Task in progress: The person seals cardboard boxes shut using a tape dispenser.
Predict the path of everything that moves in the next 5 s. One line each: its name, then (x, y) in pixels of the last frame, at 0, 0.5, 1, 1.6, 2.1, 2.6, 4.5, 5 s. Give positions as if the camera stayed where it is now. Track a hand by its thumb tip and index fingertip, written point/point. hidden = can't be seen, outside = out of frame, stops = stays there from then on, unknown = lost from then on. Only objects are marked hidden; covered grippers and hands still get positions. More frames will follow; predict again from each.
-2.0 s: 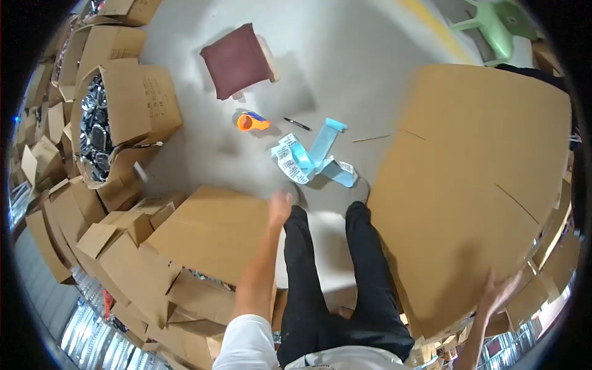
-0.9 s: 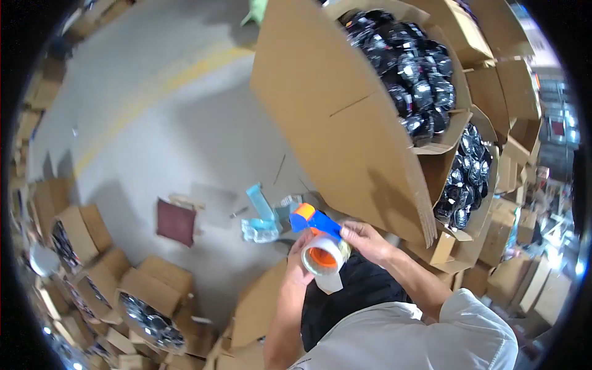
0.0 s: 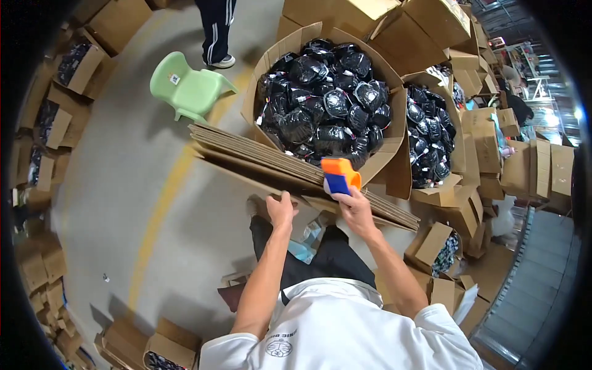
orange and blue tape dispenser: (340, 177) (302, 202) (277, 208) (178, 204) (140, 222) (158, 232) (138, 259) (134, 257)
large brown cardboard box: (291, 188) (250, 220) (215, 242) (163, 247) (157, 241) (166, 245) (132, 253) (132, 253)
left hand: (284, 185)/(284, 191) (229, 233)/(232, 229) (193, 266)/(191, 259) (140, 301)/(130, 290) (160, 283)/(146, 276) (173, 273)/(167, 266) (137, 249)/(146, 248) (140, 261)/(145, 253)
right hand: (343, 202)/(336, 195) (313, 238)/(312, 221) (294, 242)/(288, 227) (200, 209)/(212, 207) (164, 230)/(164, 222) (186, 228)/(179, 230) (157, 258)/(163, 253) (151, 257)/(157, 257)

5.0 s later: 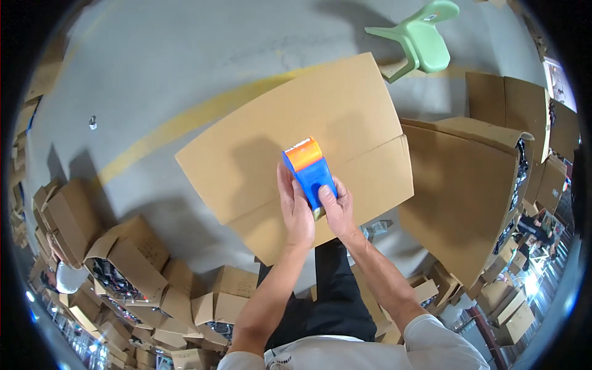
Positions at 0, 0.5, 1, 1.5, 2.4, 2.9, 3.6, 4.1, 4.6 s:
orange and blue tape dispenser: (310, 173) (303, 196) (280, 155) (307, 152) (325, 156) (352, 275) (345, 202) (332, 194) (300, 196)
large brown cardboard box: (305, 157) (305, 157) (305, 157) (305, 157) (325, 189) (331, 179) (325, 180) (319, 175) (319, 175)
left hand: (288, 178)/(290, 161) (284, 163)/(296, 168) (248, 68)/(241, 76) (200, 122)/(206, 125) (240, 204)/(227, 200) (240, 201)/(235, 192) (250, 202)/(240, 192) (300, 196)/(306, 191) (230, 194)/(234, 195)
right hand: (321, 187)/(317, 188) (308, 212)/(313, 203) (292, 174)/(304, 179) (306, 164)/(313, 170) (326, 165)/(327, 165) (352, 282)/(354, 281) (370, 199)/(369, 209) (346, 167)/(359, 178) (307, 193)/(327, 187)

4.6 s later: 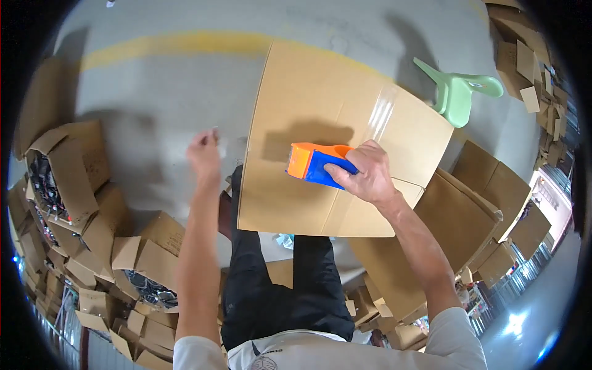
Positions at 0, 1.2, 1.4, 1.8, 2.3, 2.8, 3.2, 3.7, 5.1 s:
orange and blue tape dispenser: (321, 165) (411, 177) (426, 212) (407, 222) (402, 187) (349, 234) (359, 258) (282, 130) (326, 236)
large brown cardboard box: (338, 153) (312, 146) (332, 144) (332, 144) (332, 144) (343, 154) (333, 149) (333, 149) (480, 107)
left hand: (220, 130)/(222, 133) (238, 110)/(226, 115) (373, 172)/(355, 166) (422, 161)/(411, 162) (414, 81)/(397, 75) (442, 110)/(422, 96) (360, 219)/(354, 229) (316, 14)/(306, 19) (445, 222)/(462, 220)
right hand: (331, 165)/(355, 168) (419, 180)/(417, 187) (441, 216)/(430, 225) (414, 232)/(409, 237) (401, 197)/(394, 210) (351, 237)/(345, 244) (363, 269)/(360, 274) (286, 159)/(284, 174) (331, 243)/(314, 241)

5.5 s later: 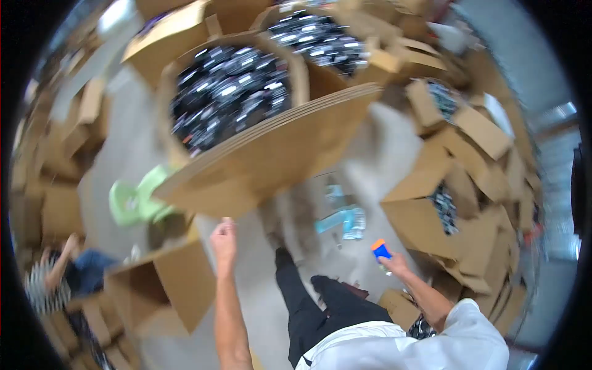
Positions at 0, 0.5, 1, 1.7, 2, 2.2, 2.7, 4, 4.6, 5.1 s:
orange and blue tape dispenser: (382, 253) (370, 210) (304, 122) (300, 186) (277, 93) (273, 116) (348, 90) (297, 256) (259, 310) (288, 319)
large brown cardboard box: (273, 157) (279, 178) (275, 216) (314, 267) (321, 268) (324, 268) (325, 287) (310, 327) (287, 340) (302, 327)
stack of flattened cardboard boxes: (264, 131) (264, 131) (280, 164) (261, 157) (256, 162) (263, 164) (307, 152) (309, 162) stops
left hand: (226, 220)/(231, 225) (235, 195)/(244, 198) (257, 228)/(257, 223) (297, 335)/(295, 328) (310, 343)/(307, 338) (318, 349)/(316, 344) outside outside outside (322, 341)/(307, 344)
right hand: (378, 259)/(380, 262) (380, 218)/(388, 208) (322, 150)/(318, 138) (342, 206)/(316, 188) (296, 137)/(281, 113) (296, 134)/(295, 125) (364, 111)/(359, 103) (317, 266)/(318, 256) (284, 327)/(285, 324) (300, 310)/(291, 310)

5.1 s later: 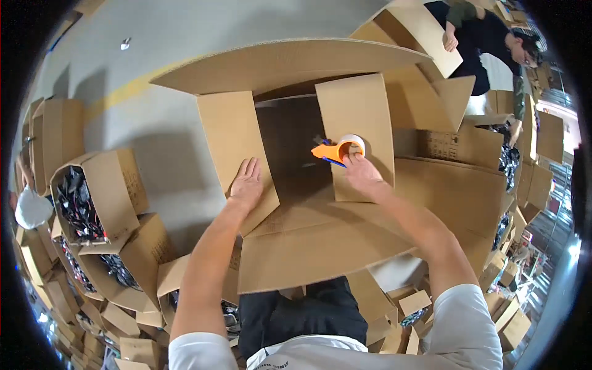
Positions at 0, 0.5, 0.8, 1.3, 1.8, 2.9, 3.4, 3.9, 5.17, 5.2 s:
orange and blue tape dispenser: (339, 152) (450, 181) (391, 178) (392, 176) (324, 165) (329, 134) (336, 140) (344, 215) (326, 177) (323, 179)
large brown cardboard box: (296, 162) (317, 145) (321, 150) (314, 154) (320, 149) (314, 167) (321, 168) (319, 172) (320, 162) (320, 162)
left hand: (278, 189)/(276, 165) (310, 234)/(296, 227) (321, 130)/(310, 107) (315, 175)/(300, 146) (318, 137)/(322, 144) (251, 190)/(238, 183) (252, 189)/(243, 184) (248, 187)/(240, 181) (288, 175)/(294, 171) (281, 179)/(285, 176)
right hand: (356, 174)/(358, 163) (433, 200)/(450, 176) (381, 197)/(387, 186) (396, 187)/(382, 180) (334, 172)/(330, 177) (333, 136)/(331, 151) (339, 143)/(334, 151) (344, 226)/(346, 234) (334, 165)/(343, 167) (332, 169)/(342, 168)

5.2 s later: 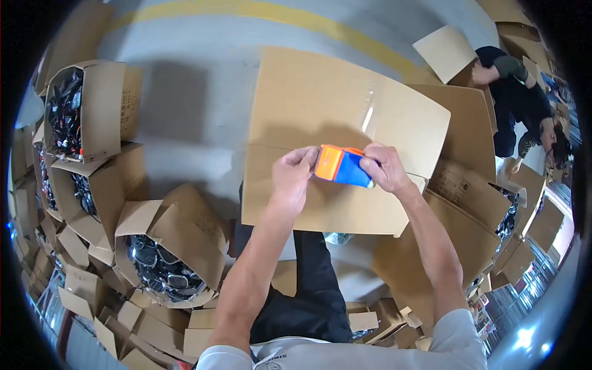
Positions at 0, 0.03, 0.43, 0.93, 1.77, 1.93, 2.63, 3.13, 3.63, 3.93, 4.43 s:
orange and blue tape dispenser: (343, 166) (338, 167) (325, 161) (319, 163) (431, 178) (423, 206) (417, 164) (388, 230) (362, 263) (334, 241) (282, 175)
large brown cardboard box: (338, 148) (338, 148) (338, 148) (350, 151) (357, 151) (362, 145) (328, 145) (344, 159) (353, 151) stops
left hand: (300, 148)/(308, 146) (290, 149)/(294, 146) (224, 130)/(227, 132) (252, 120)/(255, 138) (272, 122)/(244, 112) (374, 173)/(361, 173) (394, 67)/(385, 66) (429, 85)/(398, 76) (406, 145)/(393, 138) (339, 205)/(338, 207) (285, 112)/(283, 123)
right hand: (358, 156)/(364, 162) (355, 161)/(363, 163) (334, 163)/(349, 162) (330, 179)/(349, 171) (436, 181)/(434, 191) (441, 216)/(434, 227) (414, 174)/(408, 191) (389, 244)/(386, 247) (366, 266)/(359, 277) (333, 252)/(334, 258) (291, 192)/(298, 207)

